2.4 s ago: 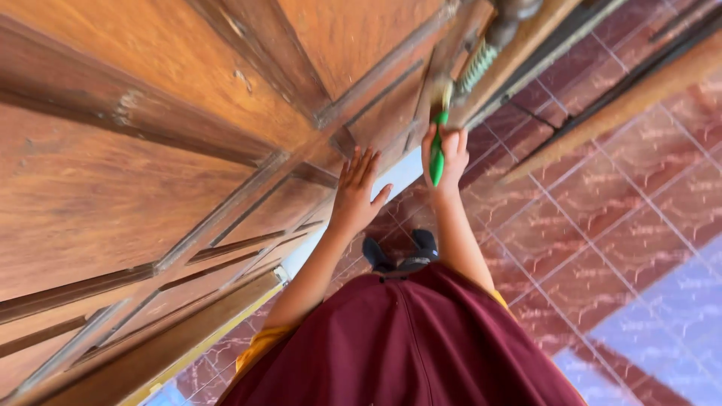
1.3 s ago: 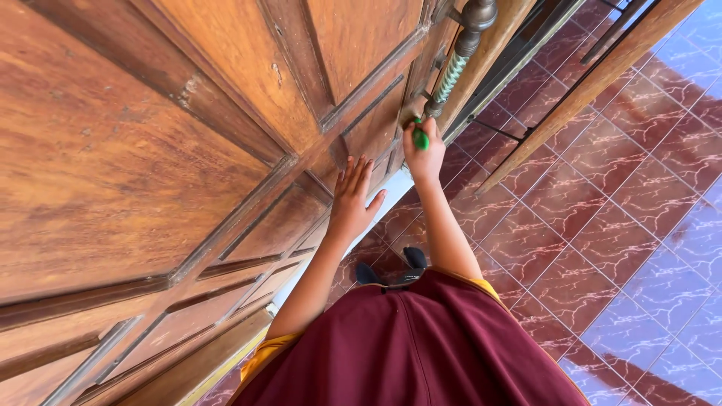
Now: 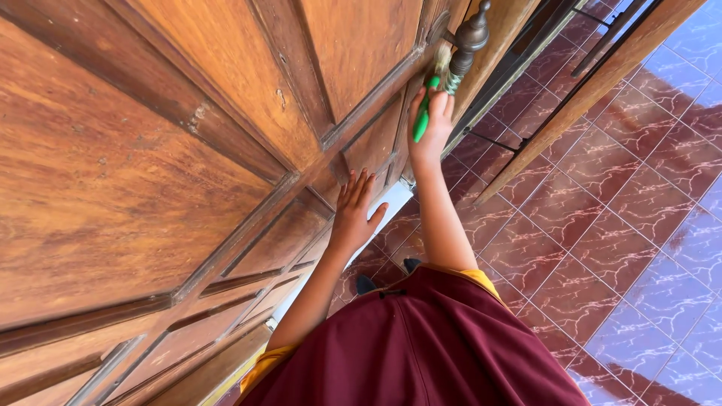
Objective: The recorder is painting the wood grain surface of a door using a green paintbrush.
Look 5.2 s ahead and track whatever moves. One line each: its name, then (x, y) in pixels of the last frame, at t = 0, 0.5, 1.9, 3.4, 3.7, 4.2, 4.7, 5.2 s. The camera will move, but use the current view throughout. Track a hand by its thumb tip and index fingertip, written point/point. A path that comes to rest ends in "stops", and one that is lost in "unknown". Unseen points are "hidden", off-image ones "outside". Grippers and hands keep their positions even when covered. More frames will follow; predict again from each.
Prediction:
green-handled paintbrush: (431, 90) (425, 104) (419, 129) (440, 160) (455, 147) (456, 148) (439, 159) (548, 68)
left hand: (386, 204)/(372, 174) (386, 205)/(373, 174) (383, 207)/(369, 178) (388, 212)/(376, 183) (389, 212)/(377, 182) (388, 213)/(375, 184) (392, 211)/(380, 182) (417, 166)/(402, 125)
right hand: (422, 90)/(430, 95) (414, 102)/(425, 102) (409, 128)/(418, 130) (446, 153)/(449, 160) (456, 139)/(457, 145) (456, 142)/(458, 148) (443, 150)/(446, 159) (563, 50)/(555, 66)

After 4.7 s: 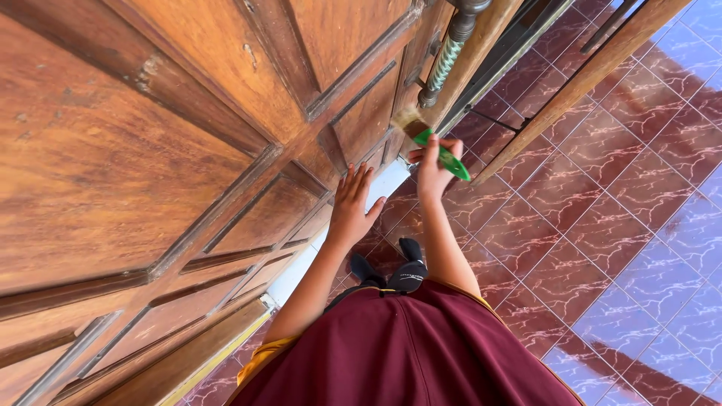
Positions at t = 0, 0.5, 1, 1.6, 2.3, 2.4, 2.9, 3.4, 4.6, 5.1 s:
green-handled paintbrush: (431, 143) (544, 44) (510, 25) (425, 46) (427, 51) (436, 46) (433, 21) (467, 102) (452, 49) (455, 85)
left hand: (384, 197)/(371, 167) (408, 151)/(391, 108) (422, 114)/(403, 63) (404, 124)/(383, 76) (389, 130)/(368, 84) (388, 134)/(367, 89) (387, 142)/(367, 101) (405, 137)/(382, 98) (436, 131)/(406, 101) (435, 140)/(405, 111)
right hand: (435, 133)/(438, 143) (560, 24)/(552, 42) (517, 7)/(515, 19) (418, 37)/(429, 45) (422, 39)/(432, 48) (426, 32)/(436, 44) (425, 8)/(433, 16) (460, 102)/(482, 96) (448, 57)/(451, 43) (445, 89)/(450, 76)

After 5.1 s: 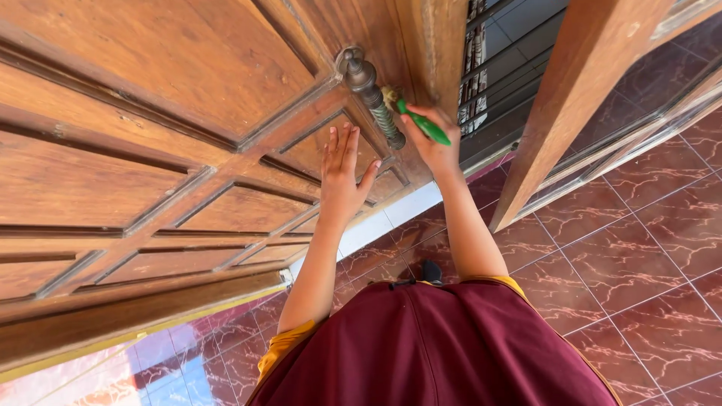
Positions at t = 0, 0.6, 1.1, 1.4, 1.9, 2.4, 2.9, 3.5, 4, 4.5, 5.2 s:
green-handled paintbrush: (414, 116) (441, 142) (440, 153) (447, 161) (446, 163) (436, 170) (393, 173) (394, 170) (389, 153) (390, 165) (415, 173)
left hand: (378, 162)/(354, 127) (375, 168)/(353, 136) (376, 176)/(352, 144) (375, 178)/(352, 147) (369, 182)/(344, 151) (364, 187)/(337, 159) (357, 199)/(333, 174) (353, 209)/(329, 186) (353, 210)/(330, 187) (348, 212)/(326, 189) (340, 209)/(323, 181)
right hand: (404, 117)/(411, 107) (434, 137)/(441, 135) (438, 146)/(441, 149) (448, 155)/(451, 158) (443, 156)/(447, 158) (433, 160)/(437, 160) (387, 176)/(396, 172) (390, 171)/(394, 166) (381, 154)/(389, 155) (384, 162)/(390, 162) (411, 167)/(415, 167)

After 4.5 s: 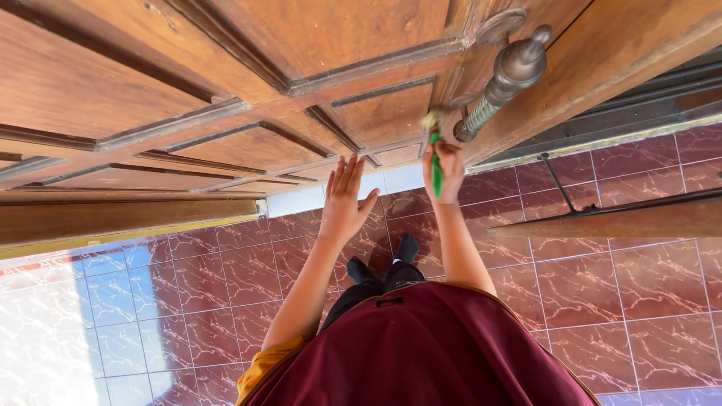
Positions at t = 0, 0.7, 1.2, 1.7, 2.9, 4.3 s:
green-handled paintbrush: (434, 150) (449, 162) (435, 177) (448, 149) (398, 144) (427, 140)
left hand: (378, 190)/(360, 159) (370, 185)/(360, 150) (358, 191)/(356, 157) (335, 190)/(328, 157) (328, 200)/(321, 168) (326, 203)/(320, 171)
right hand: (428, 145)/(436, 147) (447, 155)/(451, 156) (446, 171)/(443, 176) (458, 141)/(454, 146) (406, 139)/(405, 139) (435, 133)/(433, 137)

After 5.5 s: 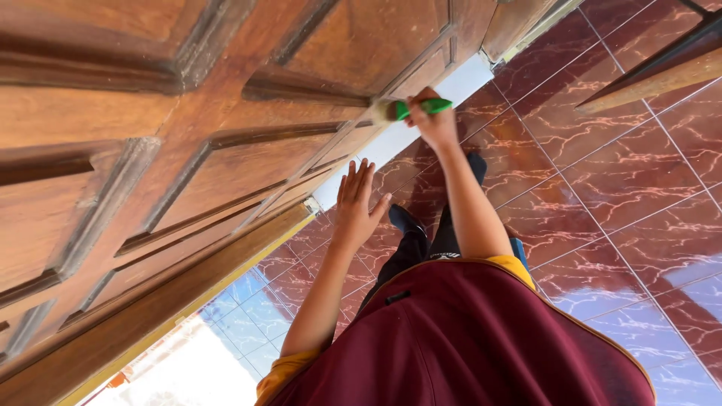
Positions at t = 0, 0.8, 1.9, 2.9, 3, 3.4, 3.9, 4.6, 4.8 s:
green-handled paintbrush: (411, 108) (452, 80) (416, 111) (479, 60) (462, 67) (464, 78) (475, 53) (487, 54) (474, 57)
left hand: (389, 195)/(373, 163) (390, 170)/(371, 138) (395, 172)/(377, 141) (394, 181)/(376, 150) stops
right hand: (412, 98)/(411, 103) (457, 68)/(454, 76) (415, 104)/(413, 108) (490, 51)/(485, 59) (468, 60)/(465, 69) (472, 67)/(473, 74) (480, 43)/(478, 50) (494, 40)/(492, 46) (482, 45)/(480, 52)

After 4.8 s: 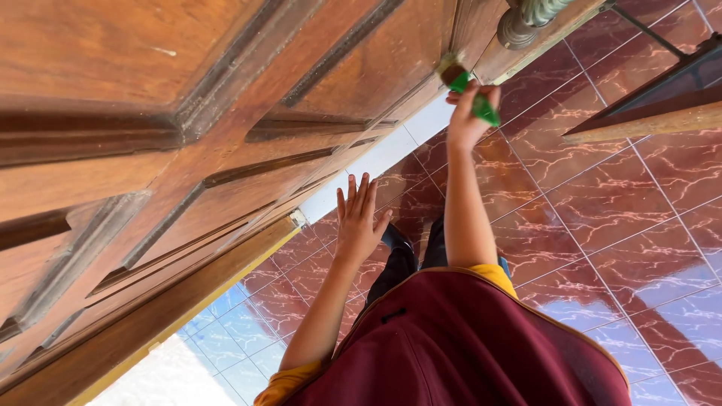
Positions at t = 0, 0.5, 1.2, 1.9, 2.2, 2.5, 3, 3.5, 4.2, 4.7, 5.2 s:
green-handled paintbrush: (467, 90) (456, 90) (487, 98) (395, 143) (400, 149) (400, 138) (406, 134) (410, 122) (428, 128) (415, 139) (455, 103)
right hand: (476, 79)/(473, 86) (464, 79)/(463, 84) (492, 89)/(486, 98) (391, 140)/(401, 146) (391, 153)/(400, 148) (396, 133)/(402, 129) (399, 130)/(407, 134) (417, 107)/(415, 113) (427, 121)/(429, 126) (417, 130)/(419, 135) (456, 98)/(457, 102)

